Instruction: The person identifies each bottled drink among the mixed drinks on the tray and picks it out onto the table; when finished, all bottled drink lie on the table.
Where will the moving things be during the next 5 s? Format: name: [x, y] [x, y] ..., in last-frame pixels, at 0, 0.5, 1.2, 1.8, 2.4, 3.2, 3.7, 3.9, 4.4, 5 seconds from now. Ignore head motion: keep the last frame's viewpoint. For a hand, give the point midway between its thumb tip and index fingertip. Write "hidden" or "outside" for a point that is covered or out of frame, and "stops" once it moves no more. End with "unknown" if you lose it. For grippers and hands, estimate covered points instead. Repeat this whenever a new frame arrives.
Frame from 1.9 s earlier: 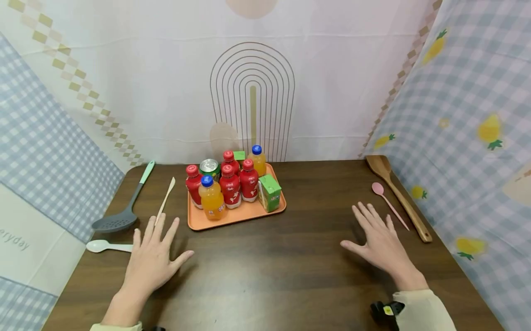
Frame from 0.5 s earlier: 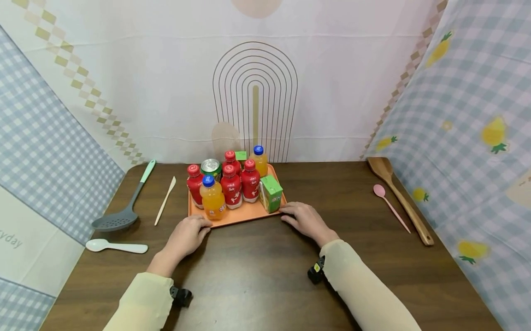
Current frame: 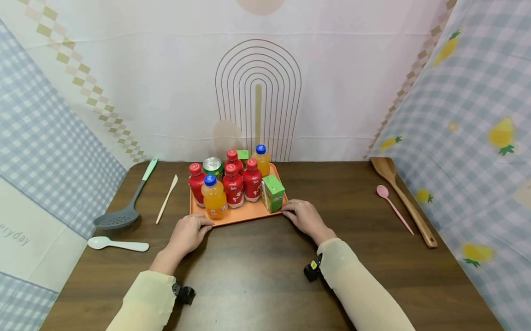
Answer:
orange plastic tray: [239, 200] [247, 199] [272, 201] [292, 201] [299, 199] stops
orange soda bottle with blue cap: [214, 198] [221, 197] [249, 198] [270, 197] [278, 195] stops
red drink bottle: [197, 185] [206, 184] [235, 185] [259, 184] [269, 179] [272, 178] [278, 177] stops
red drink bottle: [233, 187] [242, 187] [267, 189] [289, 189] [297, 187] stops
left hand: [215, 227] [222, 226] [246, 225] [266, 224] [274, 222] [273, 221] [274, 222] [273, 222] [269, 205] [283, 177]
right hand: [283, 212] [290, 216] [314, 223] [334, 224] [339, 221] [336, 222] stops

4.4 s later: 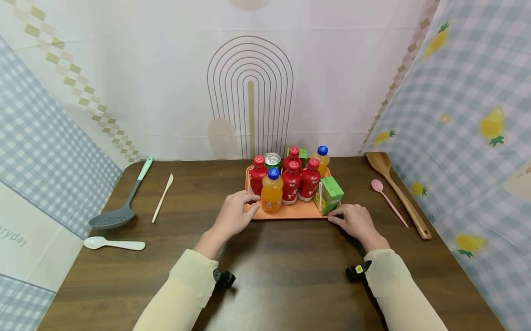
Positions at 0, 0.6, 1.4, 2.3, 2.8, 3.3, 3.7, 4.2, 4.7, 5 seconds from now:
orange soda bottle with blue cap: [272, 191] [272, 191] [273, 191] [250, 192] [221, 191] [202, 189] [195, 191] stops
left hand: [263, 202] [277, 174] [280, 172] [255, 173] [222, 171] [201, 170] [193, 170] stops

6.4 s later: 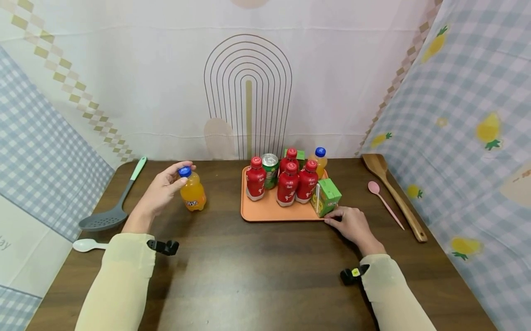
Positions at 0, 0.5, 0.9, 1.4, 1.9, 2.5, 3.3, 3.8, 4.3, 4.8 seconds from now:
red drink bottle: [256, 179] [256, 179] [256, 179] [256, 179] [256, 179] [256, 180] [256, 179] [249, 179] [231, 183] [223, 187]
left hand: [193, 170] [192, 168] [202, 157] [243, 159] [257, 157] [262, 161] [262, 162] [252, 161] [236, 163] [226, 167]

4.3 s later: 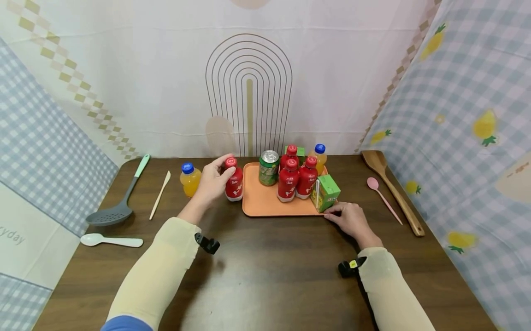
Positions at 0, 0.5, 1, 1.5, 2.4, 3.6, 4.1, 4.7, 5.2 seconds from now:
red drink bottle: [233, 179] [225, 184] [220, 186] stops
left hand: [237, 161] [228, 164] [222, 166] [218, 166] [217, 165] [228, 152] [264, 157] [289, 169] [296, 165]

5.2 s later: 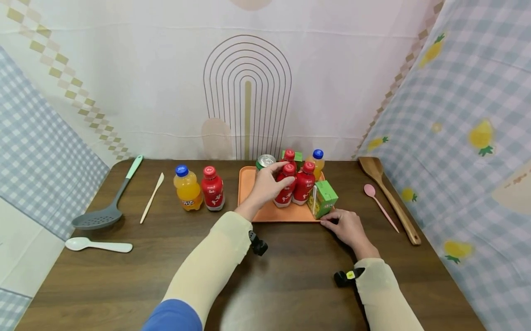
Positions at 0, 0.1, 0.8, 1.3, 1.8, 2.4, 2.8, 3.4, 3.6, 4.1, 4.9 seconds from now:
red drink bottle: [285, 186] [284, 185] [284, 186] [282, 189] [280, 190] [278, 190] [271, 189] [242, 203] [231, 208] [206, 210] [188, 208]
left hand: [293, 169] [294, 168] [293, 168] [289, 171] [288, 171] [284, 172] [276, 173] [244, 184] [231, 189] [206, 190] [187, 189]

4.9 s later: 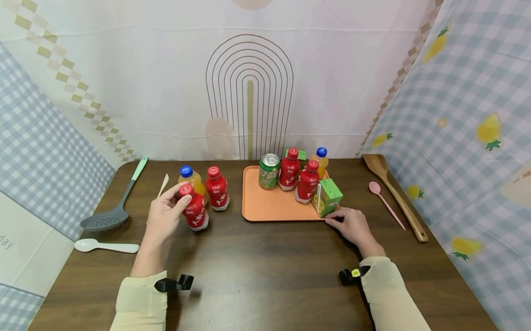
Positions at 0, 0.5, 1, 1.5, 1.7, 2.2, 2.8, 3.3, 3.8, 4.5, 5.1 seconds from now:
left hand: [192, 189] [187, 189] [184, 188] [184, 188] [184, 188] [184, 188] [178, 184] [184, 182] [246, 172] [303, 161] [318, 161]

